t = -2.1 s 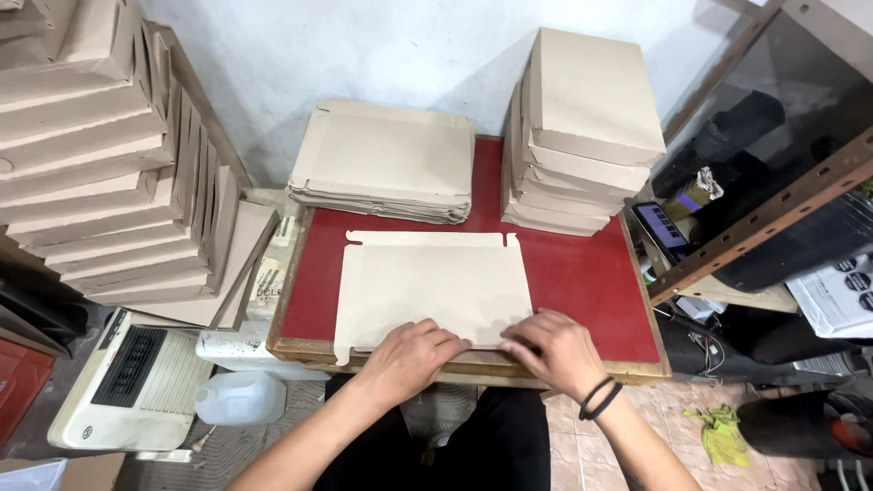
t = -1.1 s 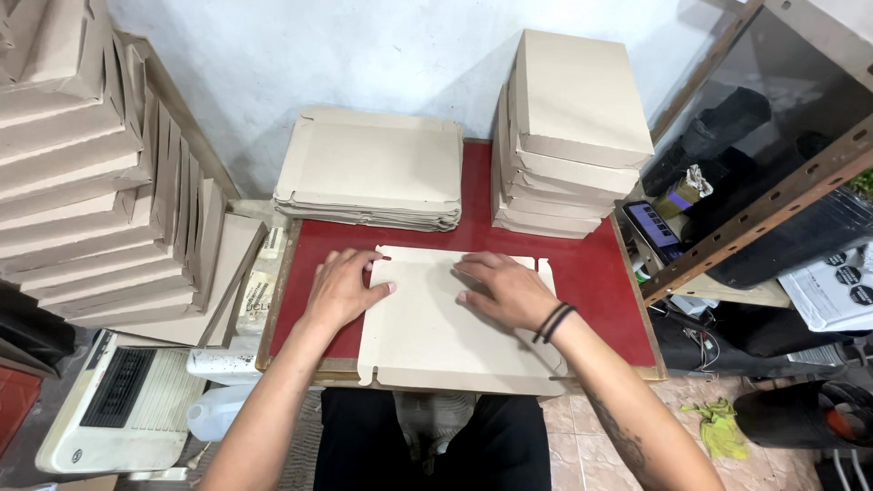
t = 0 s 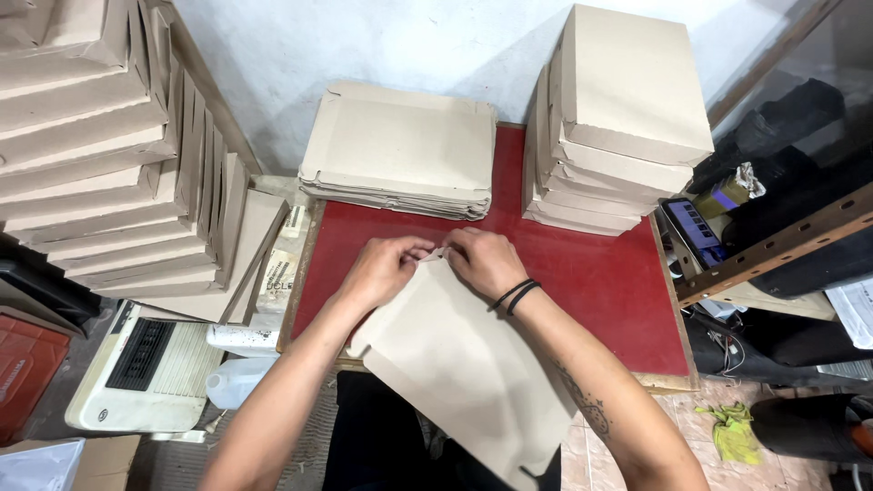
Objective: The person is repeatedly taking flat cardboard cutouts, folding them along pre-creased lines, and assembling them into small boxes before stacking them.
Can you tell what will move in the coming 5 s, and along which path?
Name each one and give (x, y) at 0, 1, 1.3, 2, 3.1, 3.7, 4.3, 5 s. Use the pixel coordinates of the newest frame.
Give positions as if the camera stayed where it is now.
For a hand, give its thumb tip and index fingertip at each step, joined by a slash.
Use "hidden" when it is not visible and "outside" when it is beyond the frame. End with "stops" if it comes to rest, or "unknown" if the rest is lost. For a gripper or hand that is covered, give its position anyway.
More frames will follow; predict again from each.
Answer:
tan cardboard box cutout: (467, 363) (458, 351) (457, 349) (474, 341) (437, 334) (437, 326) (458, 297) (458, 352)
left hand: (411, 264)/(430, 247) (468, 242)/(478, 244) (474, 242)/(480, 246) (427, 261)/(423, 243) (479, 249)/(487, 247) (483, 249)/(491, 245) (395, 257)/(380, 230) (446, 260)/(456, 248)
right hand: (451, 252)/(445, 245) (500, 248)/(495, 242) (498, 252)/(495, 250) (537, 263)/(538, 252) (512, 251)/(508, 243) (503, 255)/(503, 250) (532, 260)/(539, 249) (467, 245)/(462, 234)

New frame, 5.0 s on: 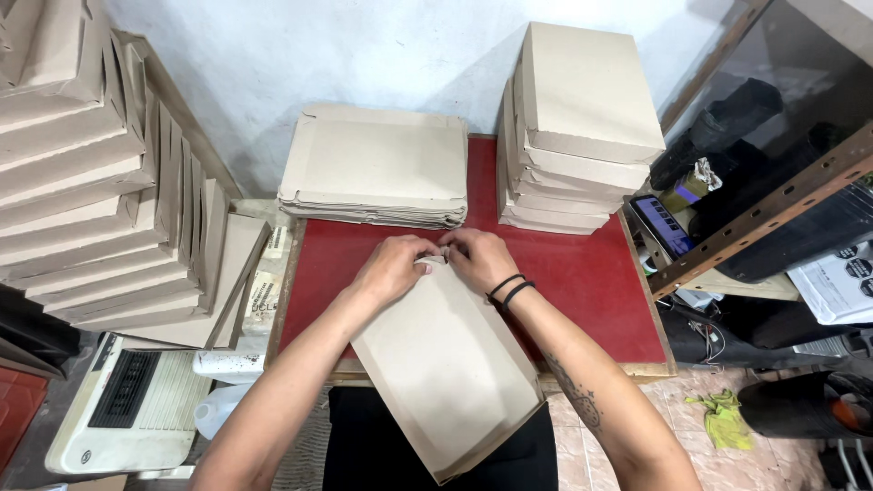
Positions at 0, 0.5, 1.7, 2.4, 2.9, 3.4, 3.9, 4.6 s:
tan cardboard box cutout: (446, 357) (450, 355) (456, 334) (435, 348) (434, 341) (436, 343) (443, 314) (452, 311)
left hand: (428, 268)/(437, 256) (432, 268)/(442, 258) (396, 261)/(375, 232) (439, 261)/(445, 257) (444, 257)/(450, 257) (447, 260)/(452, 256) (394, 243)/(386, 216) (386, 262)/(391, 246)
right hand: (448, 252)/(442, 242) (470, 258)/(463, 250) (504, 261)/(501, 254) (465, 251)/(457, 238) (472, 255)/(467, 252) (468, 264)/(467, 258) (507, 256)/(507, 255) (508, 267)/(505, 259)

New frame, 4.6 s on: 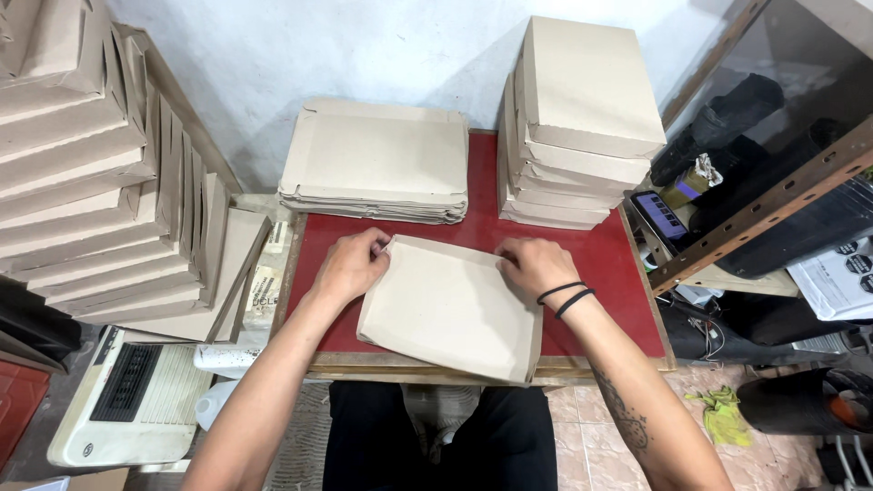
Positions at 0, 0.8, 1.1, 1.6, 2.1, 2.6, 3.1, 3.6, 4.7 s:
tan cardboard box cutout: (450, 307) (478, 317) (512, 320) (492, 329) (468, 320) (465, 320) (493, 316) (496, 326) (426, 190)
tan cardboard box cutout: (377, 150) (377, 150) (377, 150) (377, 150) (377, 150) (381, 153) (378, 160) (378, 200) (422, 271)
left hand: (384, 258)/(390, 242) (410, 219)/(407, 212) (405, 208)/(403, 196) (404, 204)/(402, 203) (401, 200)/(401, 201) (394, 195)/(398, 194) (386, 202)/(387, 201) (384, 225)/(400, 219) (419, 337)/(436, 322)
right hand: (506, 263)/(503, 255) (556, 310)/(553, 294) (582, 331)/(576, 314) (543, 314)/(543, 323) (524, 302)/(528, 316) (516, 292)/(522, 307) (528, 275)/(527, 268) (528, 274)/(522, 263) (547, 206)/(493, 215)

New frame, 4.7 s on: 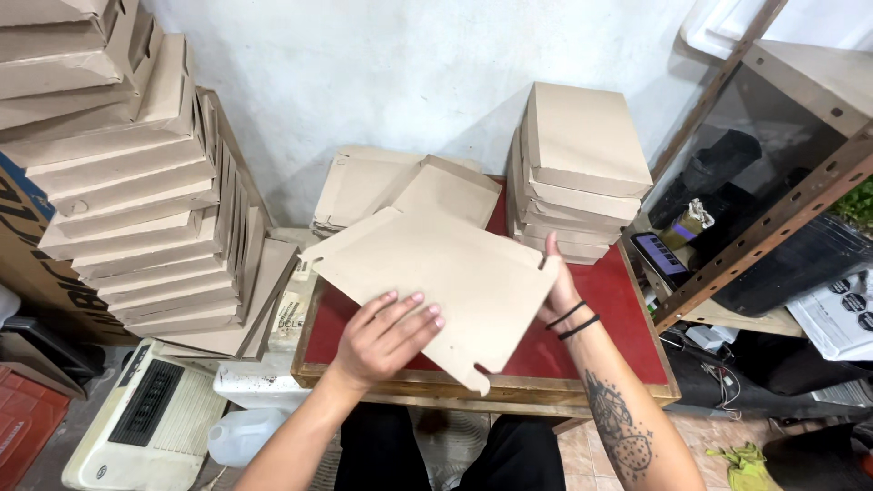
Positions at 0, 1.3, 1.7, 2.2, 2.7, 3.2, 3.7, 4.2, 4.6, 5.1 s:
tan cardboard box cutout: (439, 205) (432, 199) (423, 190) stops
tan cardboard box cutout: (434, 284) (487, 327) (486, 325) (470, 330) (471, 361) (471, 370) (475, 370) (475, 366) (473, 366) (482, 355)
left hand: (430, 331)/(445, 319) (384, 241)/(388, 235) (362, 218)/(369, 204) (408, 301)/(410, 279) (416, 294)/(418, 269) (444, 277)/(452, 271) (460, 271)/(466, 270) (471, 265)/(475, 269) (473, 269)/(475, 270) (447, 272)/(448, 251)
right hand: (546, 231)/(499, 240) (535, 282)/(523, 276) (528, 281)/(519, 275) (473, 282)/(471, 266) (453, 273)/(447, 261) (479, 272)/(476, 266) (495, 269)/(491, 264) (493, 269)/(489, 268) (490, 271)/(487, 271) (513, 273)/(512, 270)

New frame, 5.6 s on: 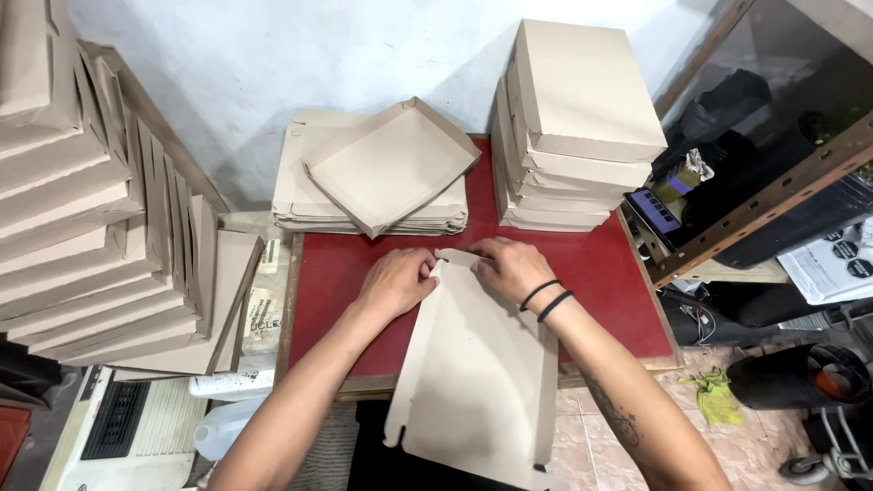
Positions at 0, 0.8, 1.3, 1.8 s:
tan cardboard box cutout: (477, 366) (429, 355) (430, 352) (451, 338)
left hand: (434, 284)/(432, 270) (460, 265)/(467, 266) (463, 265)/(468, 268) (421, 282)/(423, 266)
right hand: (481, 264)/(474, 251) (484, 259)/(480, 253) (483, 266)/(480, 262) (514, 266)/(515, 264)

